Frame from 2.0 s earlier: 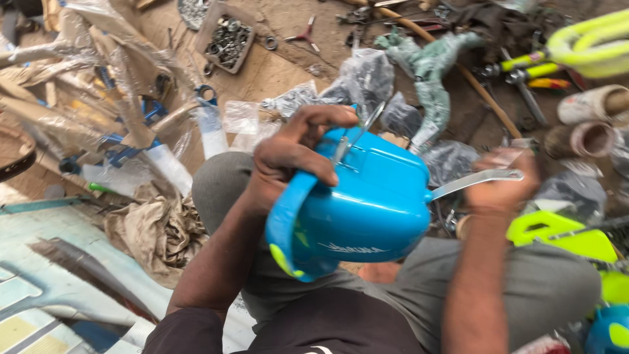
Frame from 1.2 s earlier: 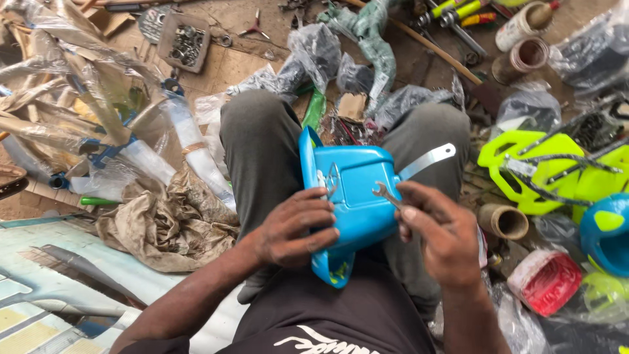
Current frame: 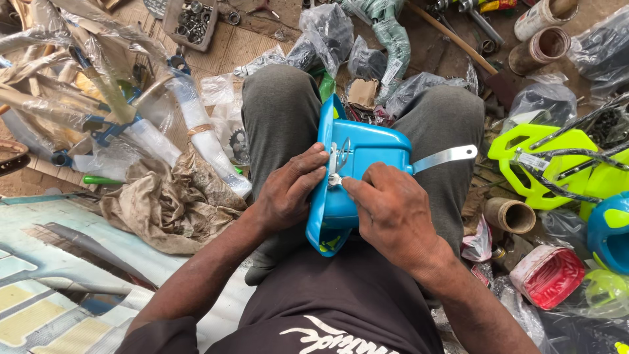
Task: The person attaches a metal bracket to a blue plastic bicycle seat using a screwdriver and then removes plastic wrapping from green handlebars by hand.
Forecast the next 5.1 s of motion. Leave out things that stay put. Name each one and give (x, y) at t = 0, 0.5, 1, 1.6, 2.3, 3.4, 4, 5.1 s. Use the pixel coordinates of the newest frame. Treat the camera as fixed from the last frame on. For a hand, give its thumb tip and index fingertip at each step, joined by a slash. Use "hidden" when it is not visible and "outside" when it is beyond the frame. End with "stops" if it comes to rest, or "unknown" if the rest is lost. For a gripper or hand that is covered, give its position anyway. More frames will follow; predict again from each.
blue plastic bicycle seat with metal brackets: (359, 169) (357, 168) (355, 166) (371, 176) (378, 168) (338, 129) (360, 172) (367, 175)
small steel wrench: (340, 182) (342, 189) (345, 189) (350, 204) hidden hidden hidden hidden
red-handled screwdriver: hidden hidden hidden hidden hidden hidden (458, 210) (397, 208)
left hand: (327, 185)/(322, 172) (328, 185)/(321, 172) (329, 187)/(323, 172) (350, 182)/(352, 170) (351, 196)/(352, 174) (300, 98)/(304, 96) (336, 154)/(328, 129) (330, 172)/(325, 144)
right hand: (355, 191)/(347, 182) (359, 198)/(344, 187) (355, 202)/(336, 185) (352, 240)/(349, 222) (347, 200)/(349, 177) (382, 148)/(388, 132) (468, 242)/(486, 211) (436, 234)/(416, 214)

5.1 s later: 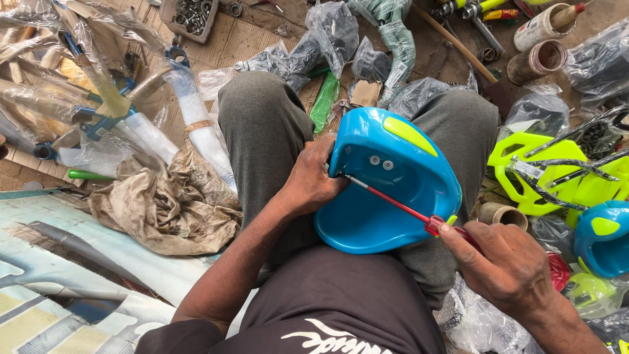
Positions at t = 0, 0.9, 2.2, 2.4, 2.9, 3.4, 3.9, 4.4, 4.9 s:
blue plastic bicycle seat with metal brackets: (387, 183) (386, 182) (385, 184) (386, 182) (384, 163) (381, 189) (390, 203) (380, 215) (372, 208)
small steel wrench: hidden hidden hidden hidden hidden hidden (396, 248) (407, 268) (384, 247)
red-handled screwdriver: (421, 218) (423, 213) (419, 210) (424, 218) (544, 265) (415, 233) (447, 263) (450, 281) (379, 230)
left hand: (350, 177)/(346, 150) (351, 180)/(350, 152) (350, 177)/(346, 153) (350, 173)/(347, 153) (355, 160)/(357, 144) (396, 238)/(394, 235) (333, 199)/(345, 175) (339, 228)/(335, 222) (338, 225)/(335, 222)
right hand: (457, 245)/(443, 226) (453, 246)/(448, 218) (456, 243)/(438, 216) (447, 249)/(440, 211) (522, 270)/(517, 225) (415, 247)/(411, 231) (420, 274)/(414, 260) (436, 279)/(431, 268) (418, 227)/(402, 223)

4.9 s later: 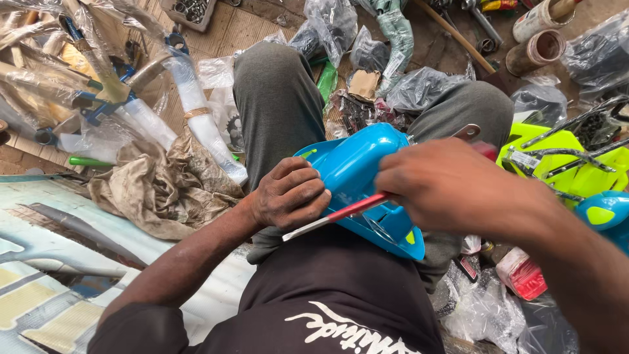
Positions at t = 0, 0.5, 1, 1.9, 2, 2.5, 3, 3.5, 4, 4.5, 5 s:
blue plastic bicycle seat with metal brackets: (366, 182) (363, 197) (381, 176) (382, 195) (383, 180) (384, 159) (381, 163) (378, 161) (377, 156) (382, 151) (380, 145)
small steel wrench: (377, 220) (350, 195) (349, 176) (348, 146) (348, 143) (332, 126) hidden hidden hidden hidden hidden
red-handled screwdriver: (371, 202) (324, 170) (292, 173) (346, 149) (384, 157) (567, 195) (404, 221) (390, 209) (386, 194) (391, 192) (384, 205)
left hand: (333, 200)/(329, 196) (326, 197)/(328, 194) (324, 202)/(328, 196) (358, 195)/(358, 188) (355, 181)/(357, 175) (340, 156)/(332, 147) (338, 164)/(329, 152) (339, 164)/(328, 155) (337, 160)/(325, 155) (331, 158)/(326, 146) (336, 151)/(327, 140)
right hand: (409, 197)/(395, 194) (357, 175)/(342, 166) (305, 183)/(301, 167) (364, 156)/(353, 140) (385, 133)/(378, 112) (545, 195)/(553, 181) (424, 257)/(430, 234) (409, 240)/(411, 214) (420, 224)/(404, 199) (424, 219)/(407, 195) (428, 238)/(411, 207)

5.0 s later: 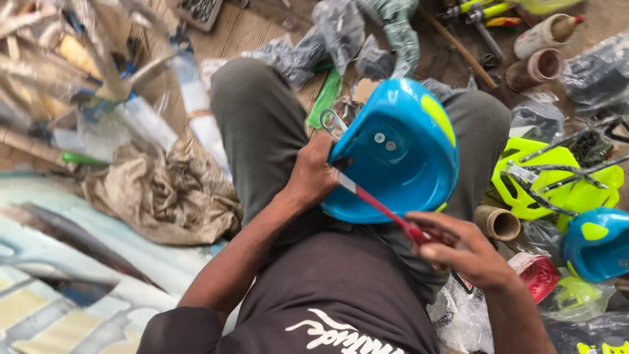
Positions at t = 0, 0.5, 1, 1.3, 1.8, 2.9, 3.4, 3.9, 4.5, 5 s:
blue plastic bicycle seat with metal brackets: (393, 155) (394, 195) (391, 194) (381, 197) (374, 189) (425, 196) (398, 182) (418, 189) (482, 205) (473, 234)
small steel wrench: hidden (382, 152) (373, 162) (377, 176) (462, 146) (413, 163) (314, 60) (363, 95) (418, 134) (387, 140)
red-handled screwdriver: (391, 215) (505, 219) (386, 117) (373, 141) (521, 146) (510, 194) (511, 215) (509, 230) (513, 180) (521, 222)
left hand: (347, 158)/(339, 147) (378, 197)/(388, 191) (369, 200)/(375, 195) (362, 209)/(372, 206) (328, 241)/(334, 229) (429, 165)/(431, 151) (325, 54)/(343, 64) (377, 133)/(382, 151) (419, 135)/(409, 142) (385, 150)/(393, 133)
right hand: (435, 252)/(419, 219) (516, 199)/(516, 190) (372, 143)/(376, 133) (379, 158)/(388, 148) (493, 133)/(502, 124) (447, 187)/(461, 170) (490, 203)/(481, 201) (528, 193)/(545, 185) (536, 182)/(549, 143) (496, 206)/(525, 187)

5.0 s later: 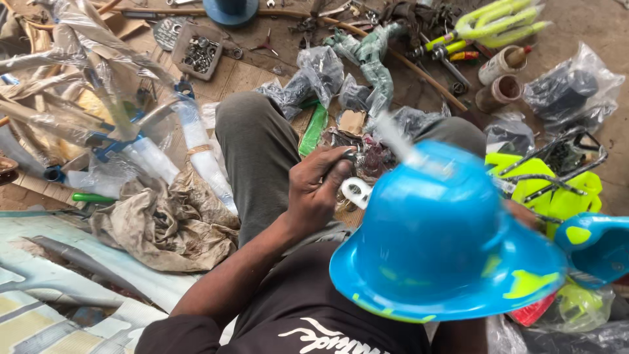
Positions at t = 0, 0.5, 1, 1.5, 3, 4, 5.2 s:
blue plastic bicycle seat with metal brackets: (442, 236) (414, 251) (402, 243) (383, 235) (344, 200) stops
red-handled screwdriver: (476, 217) (491, 254) (505, 291) (472, 279) (379, 250) (380, 212) (367, 214)
left hand: (347, 164)/(352, 149) (346, 197)/(358, 175) (360, 194)/(381, 170) (348, 188)/(363, 168) (325, 154)/(324, 178) (321, 159)/(322, 183) (324, 156)/(327, 178)
right hand: (458, 208)/(479, 188) (447, 225)/(465, 209) (447, 226)/(465, 213) (435, 214)/(449, 204) (389, 272)/(394, 236) (388, 220)/(390, 204) (382, 234)/(377, 216)

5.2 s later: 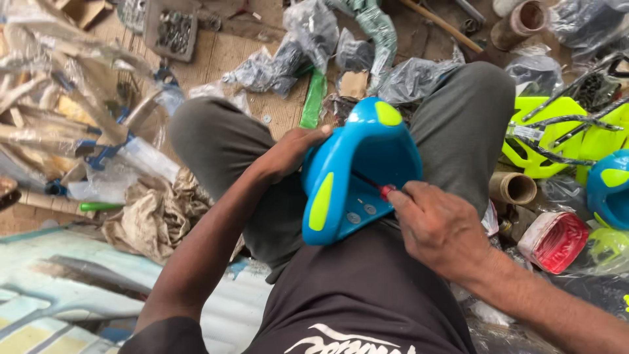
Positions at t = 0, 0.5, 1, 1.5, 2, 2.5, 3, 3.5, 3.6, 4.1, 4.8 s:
blue plastic bicycle seat with metal brackets: (356, 172) (354, 173) (354, 172) (352, 171) (357, 176) (357, 170) (355, 171) (352, 170) (351, 171) (350, 174) (382, 187)
red-handled screwdriver: (383, 190) (390, 190) (387, 188) (390, 180) (393, 183) (378, 184) (373, 188) (375, 184) (376, 187) (379, 205) (496, 157)
left hand: (327, 128)/(334, 151) (324, 126)/(326, 157) (322, 125)/(322, 158) (321, 128)/(321, 159) (329, 129)/(327, 160) (328, 126)/(331, 153) (324, 127)/(327, 157) (323, 127)/(323, 157) (322, 128)/(324, 155) (320, 127)/(317, 154) (359, 125)/(344, 135)
right hand: (403, 210)/(394, 191) (404, 209)/(399, 192) (402, 212)/(396, 194) (399, 200)/(400, 182) (400, 198)/(401, 183) (392, 202)/(394, 193) (388, 213)/(381, 194) (389, 205)/(385, 189) (391, 214)/(381, 191) (391, 211)/(383, 193) (443, 207)/(478, 154)

